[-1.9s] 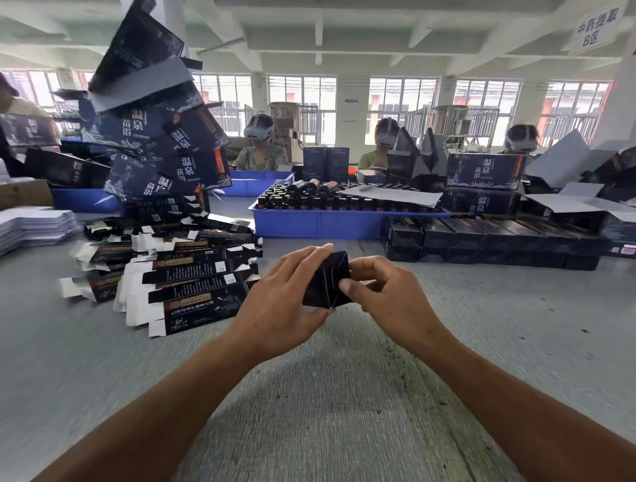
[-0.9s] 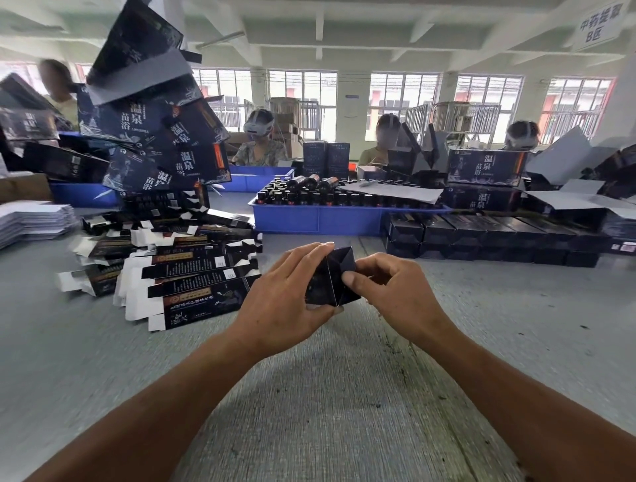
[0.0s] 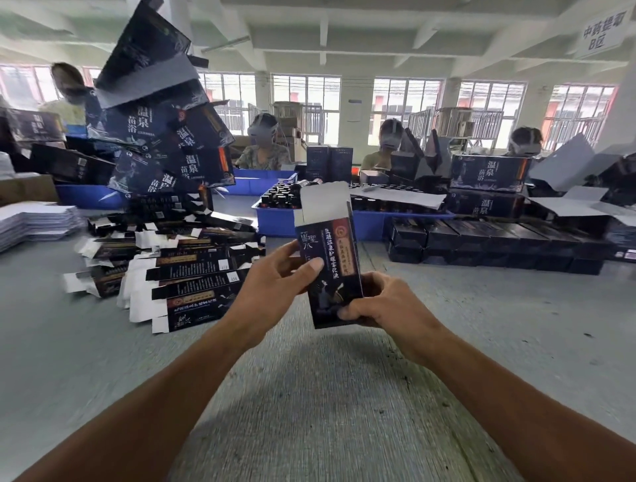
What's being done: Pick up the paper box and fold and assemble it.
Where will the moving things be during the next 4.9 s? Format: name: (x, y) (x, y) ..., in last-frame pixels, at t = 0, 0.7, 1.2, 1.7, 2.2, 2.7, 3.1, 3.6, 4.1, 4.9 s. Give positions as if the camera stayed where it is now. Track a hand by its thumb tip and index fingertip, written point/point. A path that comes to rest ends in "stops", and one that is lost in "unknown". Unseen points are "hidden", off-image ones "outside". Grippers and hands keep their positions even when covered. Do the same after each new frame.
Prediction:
black printed paper box: (330, 266) (336, 292) (337, 296) (337, 297) (340, 297) (340, 297) (340, 299) (337, 291) (335, 280) (367, 253)
left hand: (321, 262)/(319, 244) (325, 264)/(315, 234) (319, 258)/(328, 253) (319, 259)/(326, 254) (323, 262)/(317, 250) (322, 257)/(332, 237) (323, 261)/(329, 249) (331, 281)/(326, 238) (325, 283)/(310, 268) (353, 313)/(351, 281)
right hand: (339, 315)/(340, 286) (348, 277)/(360, 243) (364, 259)/(347, 239) (366, 253)/(362, 236) (367, 254)/(365, 244) (368, 253)/(362, 247) (366, 259)/(360, 253) (350, 278)/(358, 239) (311, 318)/(334, 276) (381, 260)/(372, 251)

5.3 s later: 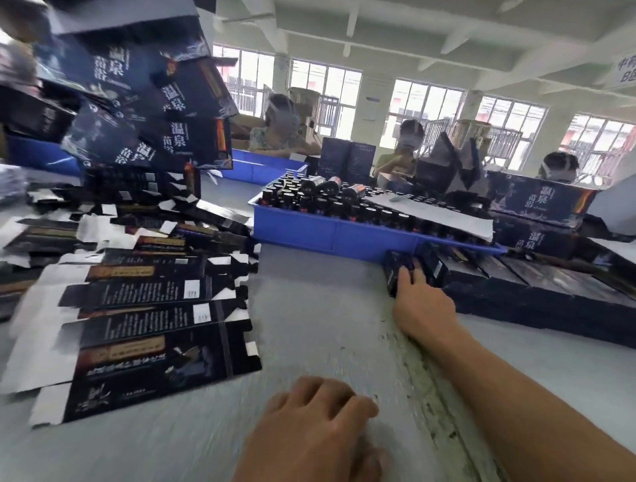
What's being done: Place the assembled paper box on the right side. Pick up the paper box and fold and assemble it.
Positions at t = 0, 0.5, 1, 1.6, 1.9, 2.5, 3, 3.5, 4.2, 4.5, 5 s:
black printed paper box: (149, 358) (149, 358) (158, 354) (208, 382) (238, 412) (320, 435) (314, 400) (330, 386) (340, 376) (330, 366) (344, 377)
left hand: outside/(383, 462) (363, 434)/(370, 389) (226, 326)/(208, 285) (284, 362)/(237, 308) (328, 382)/(287, 326) outside/(373, 347) outside/(351, 339) (382, 458)/(395, 358) (369, 442)/(380, 348) (343, 422)/(359, 344) (362, 437)/(379, 362)
right hand: (411, 294)/(407, 266) (397, 343)/(376, 328) (398, 353)/(376, 333) (392, 351)/(376, 341) (353, 348)/(333, 365) (405, 366)/(388, 379) (390, 388)/(383, 367) (405, 378)/(407, 327) (414, 378)/(393, 335) (374, 435)/(383, 329) (393, 401)/(420, 326)

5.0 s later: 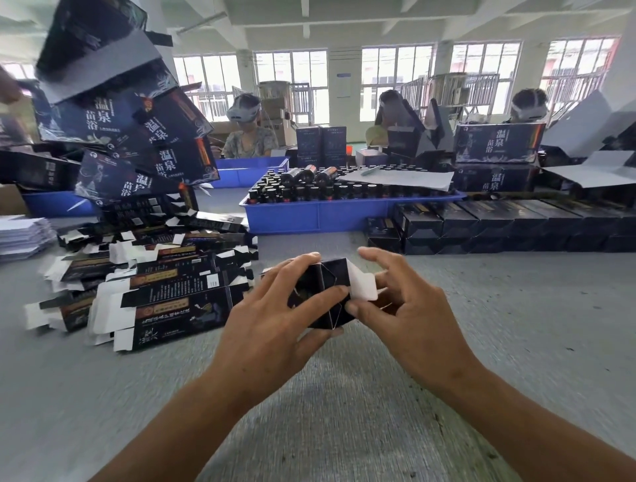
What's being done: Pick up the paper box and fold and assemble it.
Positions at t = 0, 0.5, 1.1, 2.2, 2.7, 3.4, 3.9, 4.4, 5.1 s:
black printed paper box: (313, 294) (316, 294) (324, 301) (332, 277) (333, 309) (335, 313) (335, 318) stops
left hand: (334, 330)/(337, 284) (344, 326)/(316, 246) (352, 334)/(330, 262) (320, 282)/(294, 250) (329, 305)/(313, 266) (319, 290)/(321, 252) (314, 284)/(326, 264) (315, 281)/(326, 263) (310, 280)/(321, 260)
right hand: (347, 303)/(354, 253) (347, 289)/(346, 276) (350, 297)/(348, 288) (361, 327)/(358, 287) (352, 295)/(360, 259) (357, 288)/(350, 245) (370, 274)/(358, 260) (371, 265)/(361, 254) (371, 269)/(362, 259)

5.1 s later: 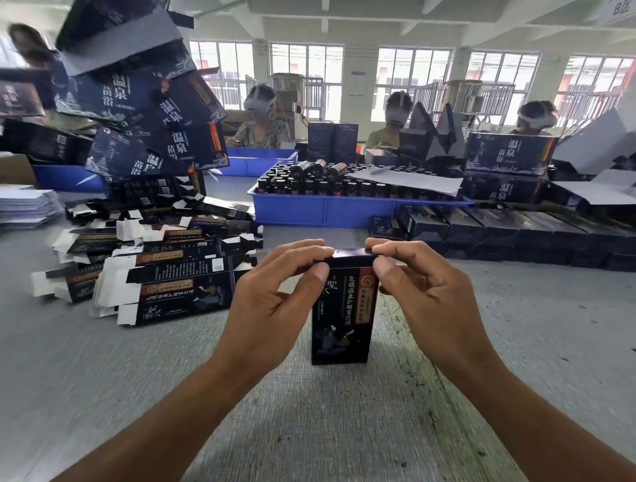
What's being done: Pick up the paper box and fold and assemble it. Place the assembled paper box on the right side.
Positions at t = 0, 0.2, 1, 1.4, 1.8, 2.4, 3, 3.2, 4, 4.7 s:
black printed paper box: (343, 308) (343, 308) (313, 290) (366, 233) (392, 220) stops
black printed paper box: (179, 290) (179, 290) (179, 290) (179, 290) (179, 290) (179, 290) (182, 289) (189, 289) (294, 336) (314, 329)
left hand: (319, 269)/(331, 251) (318, 269)/(329, 258) (297, 271)/(281, 240) (337, 307)/(333, 267) (331, 301)/(333, 282) (335, 304)/(337, 301) (238, 284)/(235, 258) (218, 275)/(196, 254) (355, 356)/(323, 295) (367, 381)/(345, 277)
right hand: (380, 263)/(371, 252) (374, 270)/(366, 260) (313, 351)/(313, 296) (362, 251)/(373, 230) (375, 227)/(388, 217) (353, 252)/(356, 239) (336, 306)/(332, 288) (335, 323)/(325, 299) (357, 311)/(347, 284) (372, 302)/(369, 300)

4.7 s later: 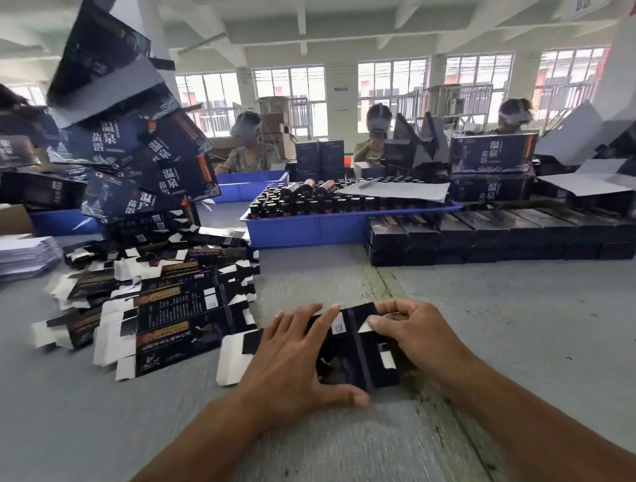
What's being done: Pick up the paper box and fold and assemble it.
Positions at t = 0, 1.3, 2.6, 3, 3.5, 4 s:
black printed paper box: (313, 353) (312, 328) (310, 311) (317, 314) (318, 311) (326, 315)
left hand: (368, 402)/(339, 297) (352, 366)/(340, 284) (322, 346)/(335, 301) (332, 353)/(348, 306) (332, 348)/(338, 289) (340, 353)/(333, 277)
right hand: (368, 319)/(365, 317) (364, 313)/(351, 288) (342, 346)/(341, 285) (354, 324)/(352, 297) (359, 309)/(353, 297) (356, 317)/(354, 307)

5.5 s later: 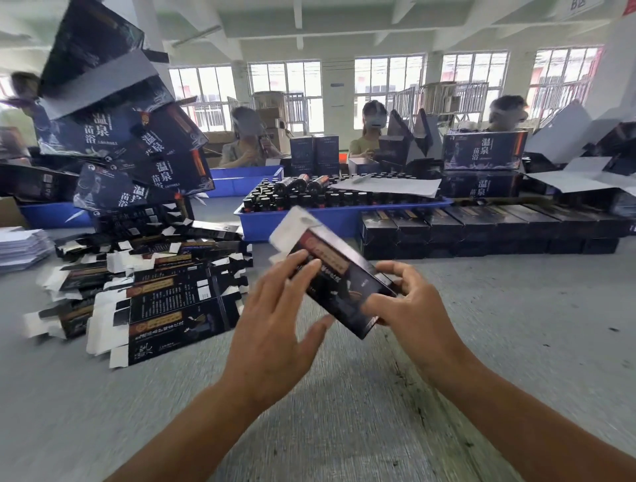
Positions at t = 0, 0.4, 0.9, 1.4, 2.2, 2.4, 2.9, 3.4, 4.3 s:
black printed paper box: (336, 278) (325, 285) (331, 316) (332, 315) (332, 320) (333, 318) (335, 319) (335, 318) (328, 290)
left hand: (333, 314)/(313, 258) (297, 281)/(275, 256) (328, 321)/(311, 282) (308, 294)/(313, 259) (310, 290)/(316, 267) (310, 291)/(319, 270) (305, 281)/(303, 264) (308, 283)/(317, 271) (309, 312)/(296, 277)
right hand: (364, 309)/(369, 268) (343, 337)/(348, 305) (352, 296)/(356, 261) (352, 291)/(346, 250) (365, 271)/(355, 247) (361, 272)/(356, 260) (364, 276)/(358, 269) (363, 278)/(354, 271) (326, 317)/(324, 290)

